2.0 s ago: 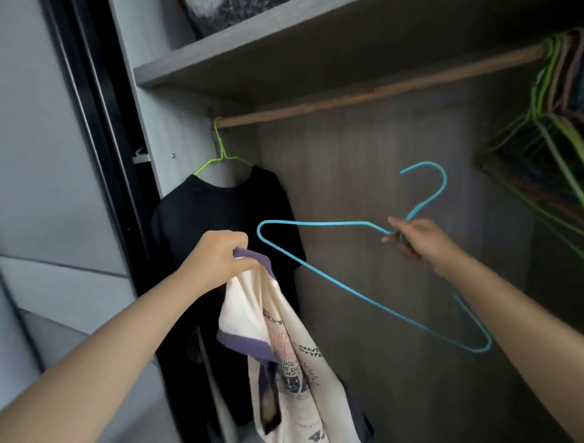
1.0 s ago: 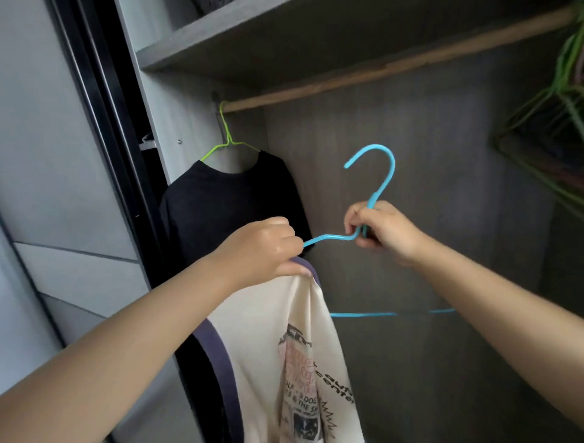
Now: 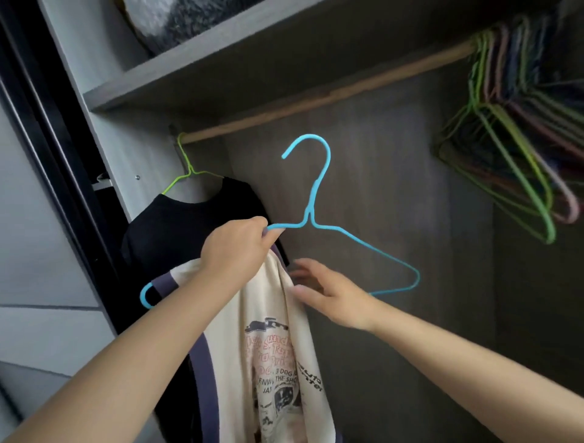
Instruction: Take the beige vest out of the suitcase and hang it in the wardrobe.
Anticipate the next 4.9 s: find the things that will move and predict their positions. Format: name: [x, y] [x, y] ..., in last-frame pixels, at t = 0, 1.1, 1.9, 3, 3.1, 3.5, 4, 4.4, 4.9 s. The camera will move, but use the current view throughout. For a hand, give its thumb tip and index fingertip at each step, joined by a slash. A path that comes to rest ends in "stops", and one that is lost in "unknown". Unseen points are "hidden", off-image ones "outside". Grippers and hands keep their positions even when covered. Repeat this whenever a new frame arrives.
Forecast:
beige vest with purple trim: [265, 356] [319, 341] [328, 318] [327, 300] [334, 303] [303, 300] [246, 275] [231, 252] [231, 266]
blue wire hanger: [309, 219] [253, 220] [265, 194] [266, 201] [260, 206] [252, 212] [206, 162] [202, 152] [210, 167]
left hand: [279, 222]/[256, 242] [231, 235]/[212, 258] [235, 203]/[216, 229] [248, 211]/[262, 229] [270, 202]/[287, 219] [271, 227]/[272, 228] [192, 177]/[193, 176] [184, 161]/[189, 158] [193, 179]/[196, 171]
right hand: [292, 288]/[285, 266] [385, 229]/[384, 245] [357, 209]/[375, 206] [341, 220]/[352, 240] [335, 227]/[341, 246] [324, 219]/[322, 231] [291, 154]/[286, 122] [299, 144]/[289, 100] [302, 150]/[289, 103]

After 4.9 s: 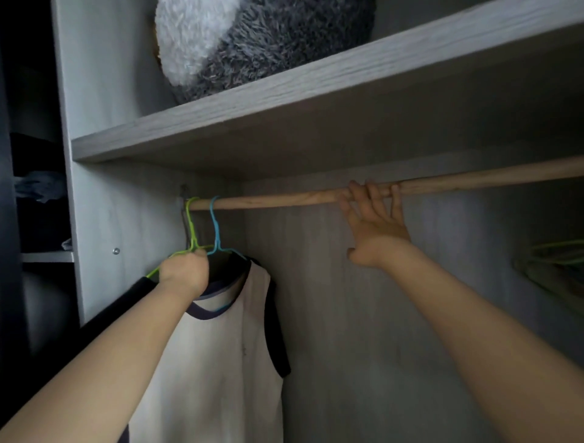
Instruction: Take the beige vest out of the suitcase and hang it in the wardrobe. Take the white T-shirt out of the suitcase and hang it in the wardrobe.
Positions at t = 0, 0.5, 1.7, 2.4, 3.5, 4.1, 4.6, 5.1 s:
beige vest with purple trim: [219, 365] [216, 397] outside stops
left hand: [190, 262]/[197, 249] [161, 301]/[163, 287] outside unknown
right hand: [347, 248]/[339, 185] [332, 285]/[335, 235] outside unknown

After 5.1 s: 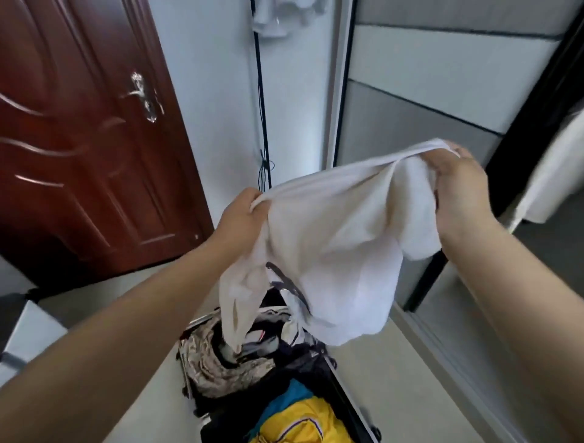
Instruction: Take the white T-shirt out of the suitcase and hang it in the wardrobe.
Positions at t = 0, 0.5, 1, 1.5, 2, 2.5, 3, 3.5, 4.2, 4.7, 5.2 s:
white T-shirt with black print: [338, 247] [365, 189] outside outside outside outside hidden outside outside outside outside
left hand: [265, 197]/[268, 204] outside outside outside outside outside outside outside outside outside outside

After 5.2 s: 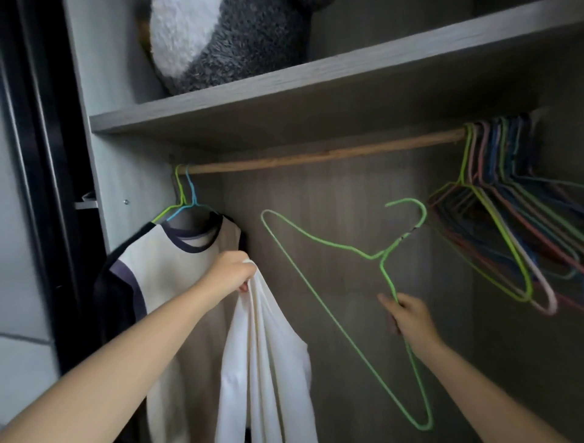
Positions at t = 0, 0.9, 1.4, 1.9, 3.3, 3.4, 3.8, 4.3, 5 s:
white T-shirt with black print: [265, 365] outside outside [245, 386] [252, 379] [240, 375] [239, 370] [281, 363] [300, 395]
green wire hanger: [384, 255] [343, 285] [375, 274] [364, 301] [307, 241] [300, 238] [257, 231] [252, 234] [308, 267]
left hand: [249, 271]/[245, 273] [236, 291]/[221, 302] [212, 298]/[218, 304] [290, 293]/[298, 274] [272, 245]/[252, 251] [269, 248]/[250, 256] [227, 236]/[209, 253] [222, 244]/[203, 275] [265, 271]/[239, 290]
right hand: [380, 298]/[395, 313] [318, 254]/[324, 286] [353, 237]/[359, 270] [346, 268]/[339, 301] [303, 343]/[311, 346] [297, 360]/[296, 354] [333, 302]/[343, 316] [401, 271]/[398, 292] [319, 270]/[352, 273]

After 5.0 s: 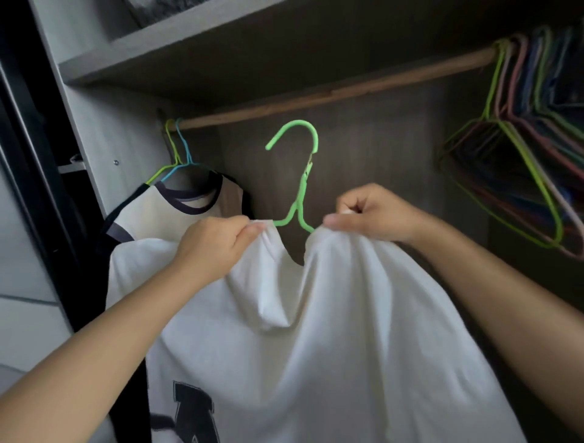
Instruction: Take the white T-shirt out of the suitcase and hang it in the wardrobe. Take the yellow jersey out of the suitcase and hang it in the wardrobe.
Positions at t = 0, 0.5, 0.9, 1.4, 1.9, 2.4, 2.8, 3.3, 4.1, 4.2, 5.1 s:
white T-shirt with black print: [301, 347] [303, 317] [306, 321] [297, 325] [286, 340] [222, 287] [206, 251] [211, 245] [210, 297] stops
green wire hanger: [298, 210] [264, 181] [278, 166] [207, 192] [250, 206] [200, 169] [187, 144] [197, 163] [202, 161] stops
left hand: [259, 223]/[235, 245] [244, 208]/[215, 234] [189, 227]/[166, 261] [252, 205]/[252, 217] [276, 219]/[273, 224] [193, 174]/[194, 180] [178, 145]/[176, 154] [181, 163]/[185, 165] [170, 187]/[168, 185] [160, 205]/[159, 203] unknown
right hand: [321, 220]/[356, 222] [329, 197]/[370, 209] [360, 205]/[374, 183] [330, 219]/[367, 235] [359, 214]/[370, 232] [271, 141]/[276, 140] [247, 139]/[243, 104] [256, 153]/[251, 108] [220, 218]/[218, 197] [213, 227]/[213, 207] unknown

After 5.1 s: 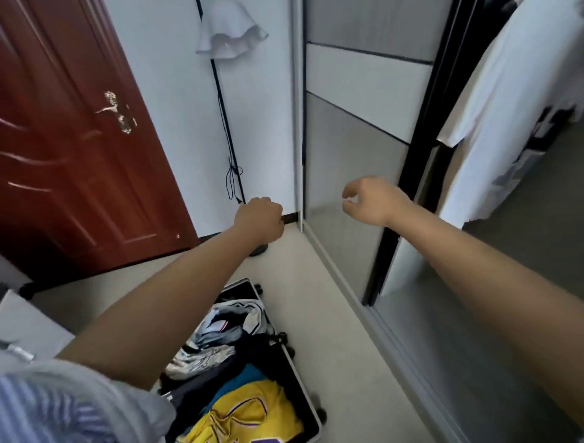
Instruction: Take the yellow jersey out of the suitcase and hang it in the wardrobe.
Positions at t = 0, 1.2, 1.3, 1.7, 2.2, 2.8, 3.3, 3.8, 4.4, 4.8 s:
yellow Lakers jersey: [246, 416] [246, 416] [246, 416] [246, 416] [229, 429] [234, 385] [255, 298] [254, 313] [467, 355] outside
left hand: [276, 217]/[271, 216] outside outside outside outside [190, 383]/[200, 369] [218, 320]/[225, 312] [167, 203]/[182, 209] [397, 152]/[408, 152] outside
right hand: [344, 199]/[342, 193] outside outside outside/[219, 427] outside [223, 342]/[218, 349] [198, 229]/[199, 239] [247, 275]/[313, 233] outside outside

